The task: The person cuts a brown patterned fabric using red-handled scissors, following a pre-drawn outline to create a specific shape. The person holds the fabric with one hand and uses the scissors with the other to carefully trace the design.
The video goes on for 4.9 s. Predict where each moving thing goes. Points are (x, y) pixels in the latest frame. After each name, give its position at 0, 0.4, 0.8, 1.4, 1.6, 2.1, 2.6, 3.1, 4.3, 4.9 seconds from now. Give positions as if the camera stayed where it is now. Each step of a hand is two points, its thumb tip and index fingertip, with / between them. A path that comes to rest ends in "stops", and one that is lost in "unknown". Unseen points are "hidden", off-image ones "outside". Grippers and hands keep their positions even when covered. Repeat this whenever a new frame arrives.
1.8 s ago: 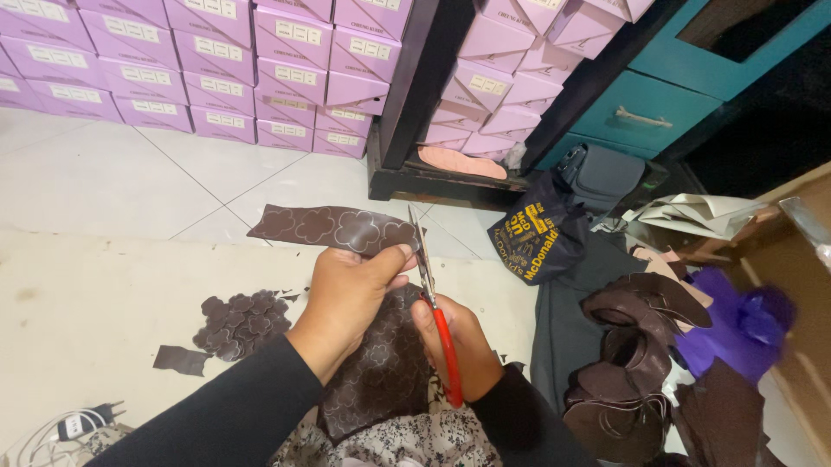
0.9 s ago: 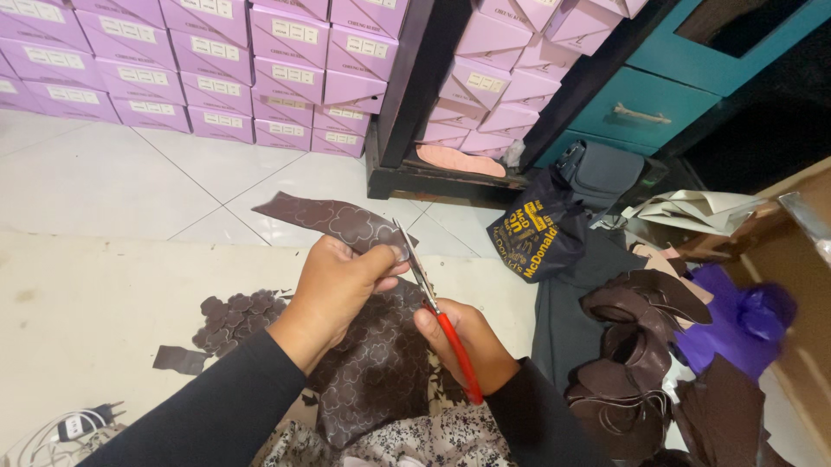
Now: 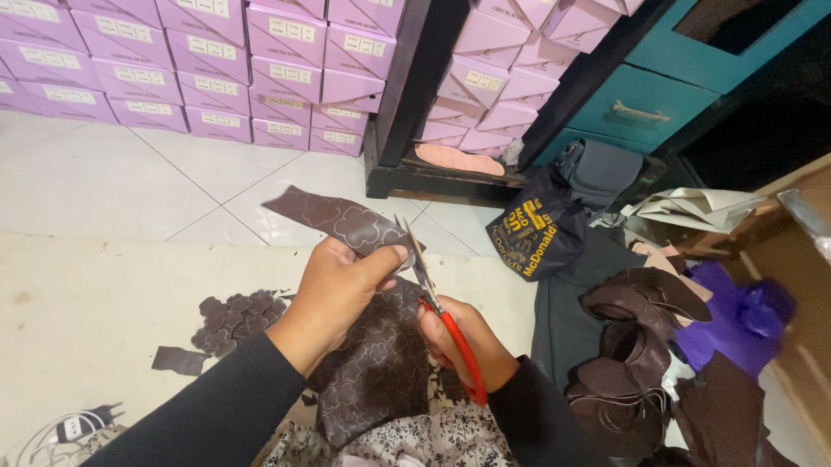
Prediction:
brown patterned fabric strip: (340, 221) (341, 223) (343, 230) (341, 232) (340, 231) (337, 227) (344, 232) (346, 231) (386, 215) (390, 219)
left hand: (403, 253)/(408, 255) (407, 252)/(412, 245) (406, 250)/(412, 253) (403, 249)/(409, 256) (400, 249)/(405, 254) (391, 252)/(396, 260) (393, 248)/(397, 258) (394, 255)/(396, 263) (393, 253)/(395, 230) (397, 256)/(396, 211)

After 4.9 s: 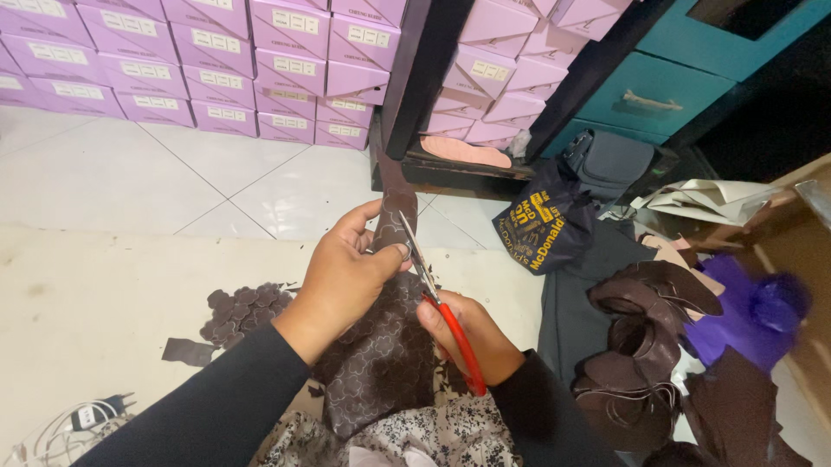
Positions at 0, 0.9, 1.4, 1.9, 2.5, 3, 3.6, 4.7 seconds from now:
brown patterned fabric strip: (395, 211) (400, 213) (401, 218) (404, 233) (399, 222) (402, 211) (391, 216) (389, 211)
left hand: (402, 249)/(400, 204) (401, 252)/(397, 204) (397, 255)/(388, 214) (409, 255)/(401, 240) (410, 267)/(414, 259) (414, 258)/(415, 253) (414, 253)/(414, 247) (404, 254)/(413, 253)
right hand: (423, 304)/(431, 333) (428, 306)/(438, 338) (427, 311)/(436, 337) (433, 302)/(439, 334) (442, 311)/(438, 339) (438, 304)/(437, 332) (430, 300)/(429, 330) (429, 309)/(440, 341)

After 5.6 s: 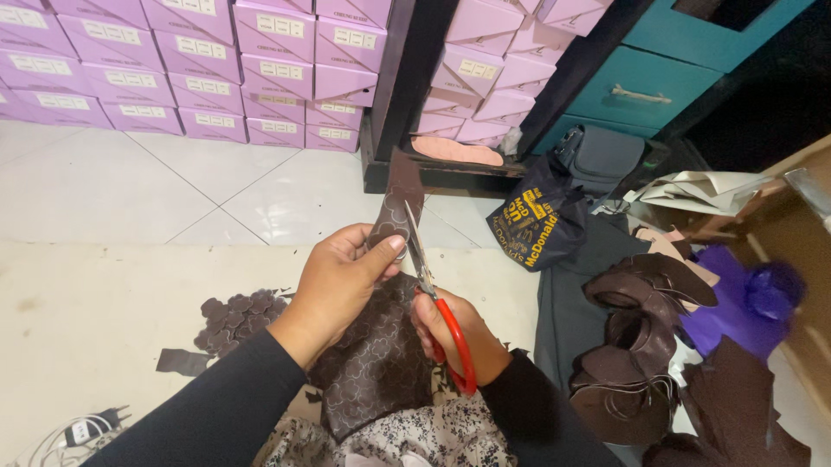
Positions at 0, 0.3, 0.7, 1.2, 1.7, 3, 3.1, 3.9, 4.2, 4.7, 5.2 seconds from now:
brown patterned fabric strip: (400, 208) (409, 216) (414, 215) (403, 224) (410, 229) (419, 242) (416, 242) (411, 244) (416, 249) (409, 251) (421, 246)
left hand: (398, 242)/(402, 243) (407, 248)/(410, 254) (410, 243)/(413, 249) (396, 248)/(398, 252) (398, 252)/(406, 255) (389, 245)/(395, 259) (388, 247)/(398, 256) (391, 247)/(400, 260) (399, 255)/(406, 262) (394, 255)/(396, 263) (398, 262)/(404, 268)
right hand: (421, 296)/(423, 325) (424, 295)/(417, 322) (431, 292)/(426, 322) (419, 303)/(424, 331) (416, 302)/(415, 325) (418, 314)/(422, 334) (420, 313)/(422, 334) (423, 314)/(431, 336) (422, 312)/(421, 330) (422, 314)/(424, 333) (428, 312)/(425, 337)

